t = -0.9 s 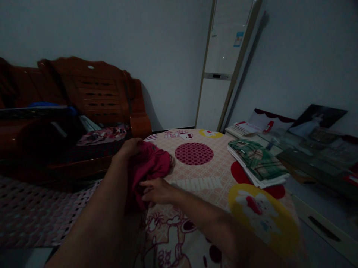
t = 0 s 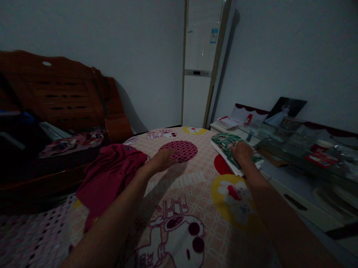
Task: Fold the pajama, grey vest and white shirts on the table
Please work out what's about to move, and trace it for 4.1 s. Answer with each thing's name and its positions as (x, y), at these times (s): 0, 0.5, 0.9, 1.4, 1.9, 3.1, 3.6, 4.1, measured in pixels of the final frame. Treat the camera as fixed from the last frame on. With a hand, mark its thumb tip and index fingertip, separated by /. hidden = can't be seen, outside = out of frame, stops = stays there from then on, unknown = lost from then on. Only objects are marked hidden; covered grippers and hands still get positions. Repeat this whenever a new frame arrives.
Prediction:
green plaid garment: (230, 147) (230, 152) (189, 166) (161, 165) (139, 168) (89, 263) stops
white shirt with small green print: (235, 167) (235, 167) (233, 149) (225, 146) (148, 143) (121, 186) (114, 174) (111, 191)
left hand: (175, 160)/(179, 153) (192, 165)/(198, 148) (171, 146)/(174, 149) (158, 138)/(159, 130) (104, 130)/(99, 132) unknown
right hand: (233, 148)/(236, 148) (209, 156)/(207, 158) (228, 150)/(228, 148) (215, 140)/(213, 144) (184, 159)/(184, 155) (106, 222)/(113, 218) (101, 223)/(105, 185) (197, 165)/(194, 161)

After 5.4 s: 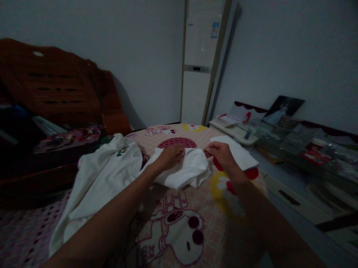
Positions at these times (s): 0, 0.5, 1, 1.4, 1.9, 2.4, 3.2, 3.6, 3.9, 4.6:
plain white shirt: (182, 167) (172, 160) (103, 154) (95, 175) stops
white shirt with black lettering: (239, 153) (230, 150) (175, 162) (159, 182) (164, 181) (95, 146) (94, 150) stops
grey vest with white collar: hidden hidden (236, 155) (236, 155) (236, 155) (236, 155) (236, 155) (235, 154) (234, 153) (185, 169)
left hand: (183, 154)/(186, 154) (162, 136)/(163, 135) (109, 130)/(101, 125) (160, 162)/(162, 148) (163, 159)/(160, 154) (94, 145)/(77, 143) (135, 142)/(129, 132) (170, 165)/(172, 162) (171, 161)/(174, 157) (168, 162)/(172, 150)
right hand: (206, 149)/(206, 152) (236, 154)/(237, 154) (181, 154)/(179, 156) (165, 191)/(168, 187) (193, 160)/(194, 165) (195, 161)/(196, 166) (201, 157)/(200, 161) (234, 158)/(232, 160) (220, 150)/(219, 154) (196, 163)/(193, 163)

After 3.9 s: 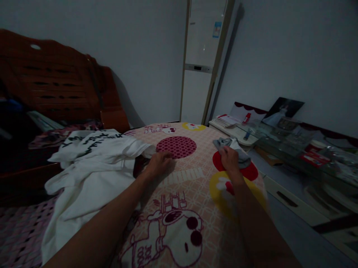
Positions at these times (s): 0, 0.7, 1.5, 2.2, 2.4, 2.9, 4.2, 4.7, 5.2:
grey vest with white collar: (234, 153) (184, 168) (175, 167) (176, 167) (184, 162) (190, 165) (190, 162) (189, 159) (195, 162)
left hand: (170, 159)/(173, 156) (167, 160)/(171, 148) (147, 151)/(150, 146) (147, 150)/(151, 147) (146, 151)/(150, 147) (151, 156)/(157, 149) (153, 151)/(156, 152) (162, 149)/(163, 154) (178, 167)/(175, 168)
right hand: (220, 149)/(219, 153) (196, 162)/(193, 161) (197, 172)/(195, 166) (200, 166)/(198, 165) (222, 153)/(220, 153) (211, 156)/(206, 154) (193, 177)/(184, 172) (204, 152)/(199, 150) (208, 151)/(204, 149)

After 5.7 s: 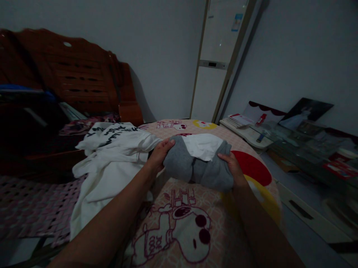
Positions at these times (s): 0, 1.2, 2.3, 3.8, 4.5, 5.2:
left hand: (177, 142)/(178, 144) (173, 160)/(178, 149) (177, 154)/(168, 158) (171, 144)/(173, 145) (177, 162)/(173, 163) (170, 153)/(173, 148)
right hand: (217, 154)/(216, 147) (213, 156)/(213, 144) (223, 153)/(223, 149) (223, 153)/(222, 150) (211, 170)/(211, 168) (231, 151)/(224, 150)

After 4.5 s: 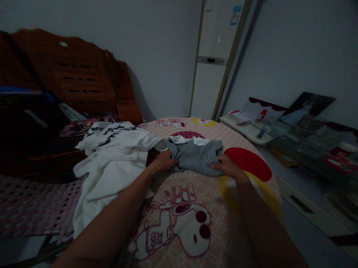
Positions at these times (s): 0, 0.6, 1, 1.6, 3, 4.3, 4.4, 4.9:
grey vest with white collar: (195, 155) (201, 159) (198, 169) (197, 169) (195, 173) stops
left hand: (177, 160)/(173, 161) (169, 151)/(172, 146) (174, 159)/(168, 163) (164, 157)/(165, 150) (165, 160)/(166, 152) stops
right hand: (210, 167)/(211, 165) (230, 148)/(224, 147) unknown

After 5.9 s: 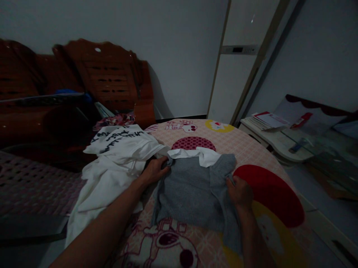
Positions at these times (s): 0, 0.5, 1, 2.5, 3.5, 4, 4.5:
left hand: (169, 168)/(169, 165) (168, 167)/(170, 165) (168, 167)/(171, 164) (168, 158)/(169, 155) (164, 158)/(168, 153) (166, 162)/(173, 151) (181, 157)/(186, 152)

